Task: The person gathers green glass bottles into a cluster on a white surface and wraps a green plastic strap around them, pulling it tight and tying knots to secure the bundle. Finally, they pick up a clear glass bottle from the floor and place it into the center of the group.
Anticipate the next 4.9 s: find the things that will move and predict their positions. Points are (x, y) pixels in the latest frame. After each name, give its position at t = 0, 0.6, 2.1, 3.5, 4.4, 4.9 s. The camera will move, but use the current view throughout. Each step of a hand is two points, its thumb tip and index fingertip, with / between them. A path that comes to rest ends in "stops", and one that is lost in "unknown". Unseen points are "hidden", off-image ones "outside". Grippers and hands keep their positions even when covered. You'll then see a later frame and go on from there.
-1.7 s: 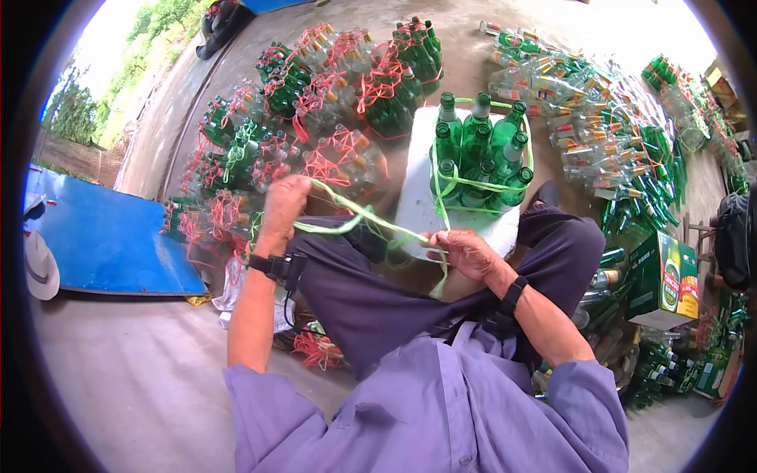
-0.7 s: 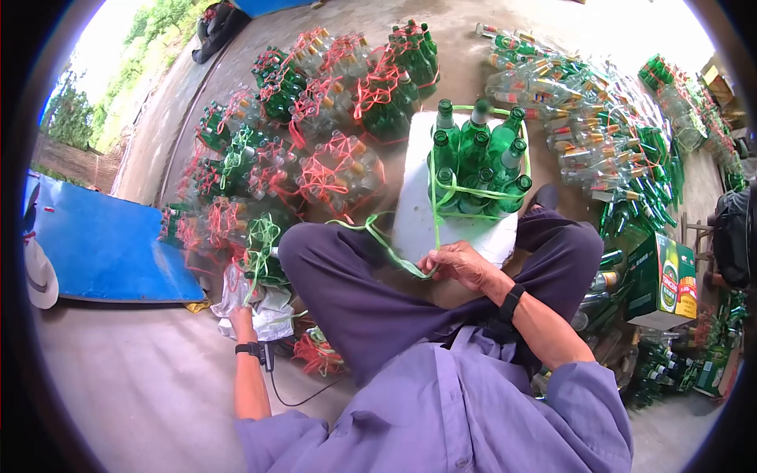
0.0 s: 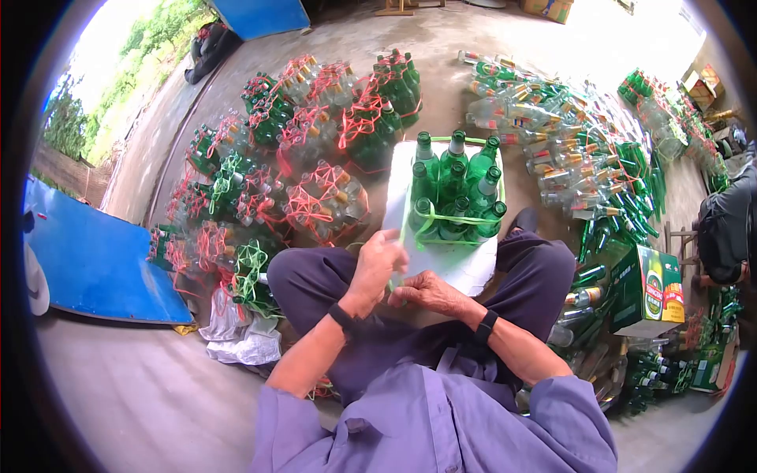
green plastic strap: (400, 266) (413, 257) (438, 218) (422, 233) stops
left hand: (401, 243)/(401, 236) (409, 277)/(409, 278) (431, 215)/(436, 203) outside (127, 404)/(151, 427) (114, 379)/(137, 410)
right hand: (397, 290)/(395, 301) (415, 221)/(403, 224) (425, 235)/(428, 252) (426, 230)/(429, 251) stops

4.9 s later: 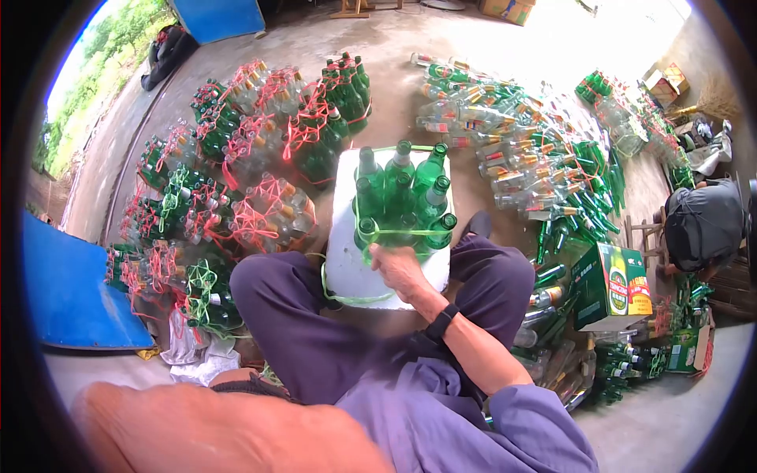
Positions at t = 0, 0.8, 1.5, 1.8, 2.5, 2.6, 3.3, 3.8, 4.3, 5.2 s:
green plastic strap: (370, 248) (371, 246) (408, 233) (408, 234) (408, 234) (411, 233) (404, 233) (396, 236) (397, 240) (410, 234)
right hand: (374, 245)/(376, 270) (372, 247)/(376, 268) (369, 269)/(365, 271) (365, 277)/(367, 269) (376, 277)/(379, 278) (380, 262)/(380, 279) (396, 243)/(403, 257) (402, 239)/(412, 248) (403, 238)/(416, 249) (431, 241)/(437, 235)

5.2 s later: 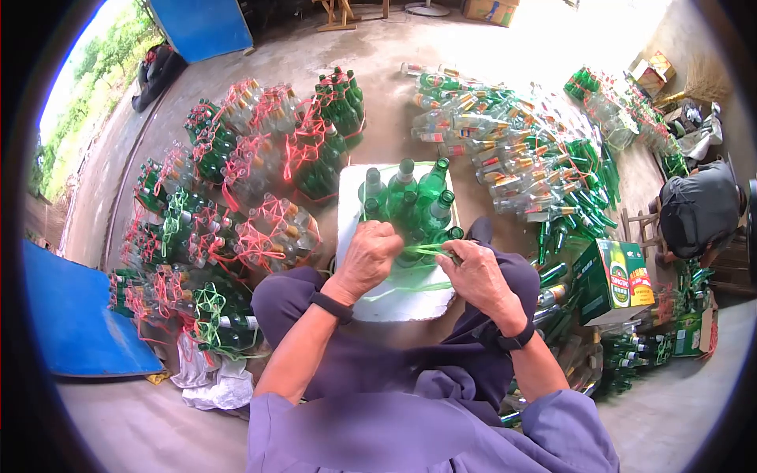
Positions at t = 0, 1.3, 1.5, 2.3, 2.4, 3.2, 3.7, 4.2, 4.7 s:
green plastic strap: (421, 251) (406, 252) (402, 257) (402, 244) (401, 243) (401, 248) (395, 249) (395, 256) (396, 255)
bundle of green glass bottles: (409, 213) (391, 209) (391, 208) (392, 209) (391, 209) (394, 207) (389, 206) (394, 206) (396, 207)
right hand: (442, 256)/(447, 250) (426, 252)/(420, 230) (419, 239)/(412, 214) (420, 248)/(415, 245) (419, 247)/(414, 245) (422, 255)/(419, 254) (413, 261)/(404, 242) (403, 176)/(407, 162) (406, 171)/(417, 167)

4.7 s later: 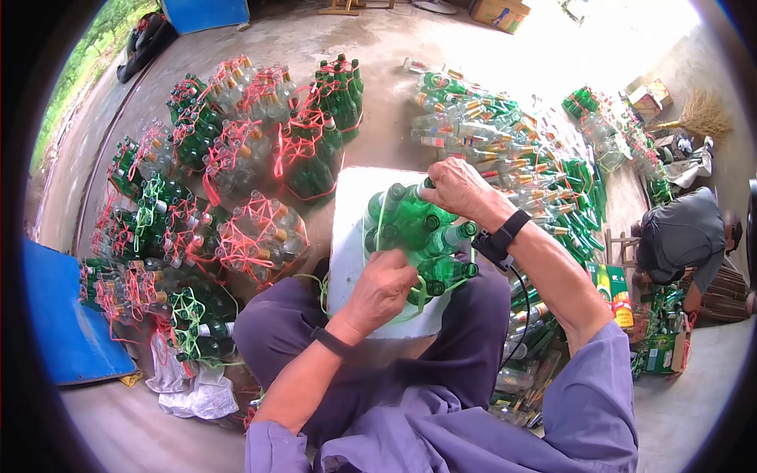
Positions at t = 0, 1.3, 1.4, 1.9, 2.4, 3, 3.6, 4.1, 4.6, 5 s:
bundle of green glass bottles: (419, 234) (427, 238) (428, 238) (441, 240) (446, 238) (451, 241) (453, 241) (449, 244) (439, 242) (435, 244)
clear glass bottle: hidden hidden hidden hidden hidden (520, 347) (516, 349) (522, 351) (560, 322) (587, 268)
left hand: (408, 284)/(410, 284) (409, 280)/(414, 280) (408, 279)/(415, 279) (413, 279)/(416, 277) (422, 277)/(421, 274) (422, 274)/(418, 276) (425, 275)/(421, 276) (423, 275)/(419, 277) stops
right hand: (431, 192)/(442, 188) (431, 226)/(446, 220) (432, 227)/(448, 221) (463, 222)/(477, 206) (523, 326)/(524, 332) (491, 360)/(497, 347) (491, 357)/(493, 353) (522, 354)/(529, 344) (580, 324)/(583, 318) (639, 292)/(641, 276)

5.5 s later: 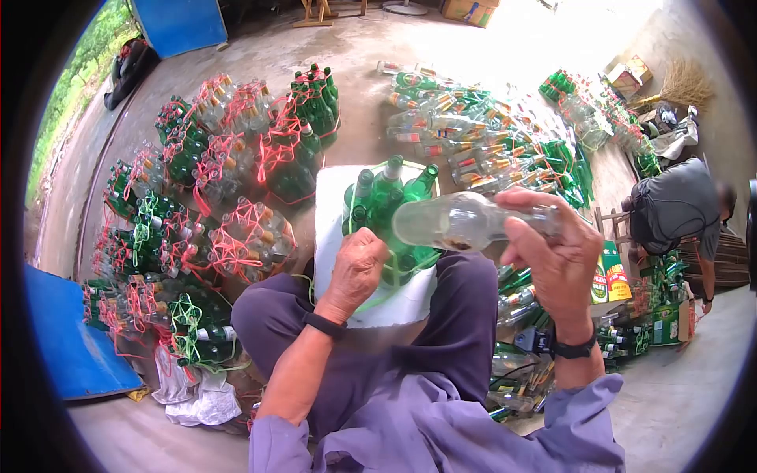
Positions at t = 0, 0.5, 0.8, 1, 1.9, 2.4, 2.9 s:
bundle of green glass bottles: (388, 215) (384, 213) (382, 213) (382, 213) (405, 220) (415, 223) (417, 225)
clear glass bottle: (467, 223) (415, 218) (409, 216) (403, 215) (528, 215) (542, 311) (530, 333)
right hand: (514, 221)/(515, 196) (436, 197)/(434, 191) (426, 201)/(436, 181) (417, 209)/(427, 182) (591, 204)/(595, 217) (560, 302)/(570, 309) (543, 328)/(550, 333)

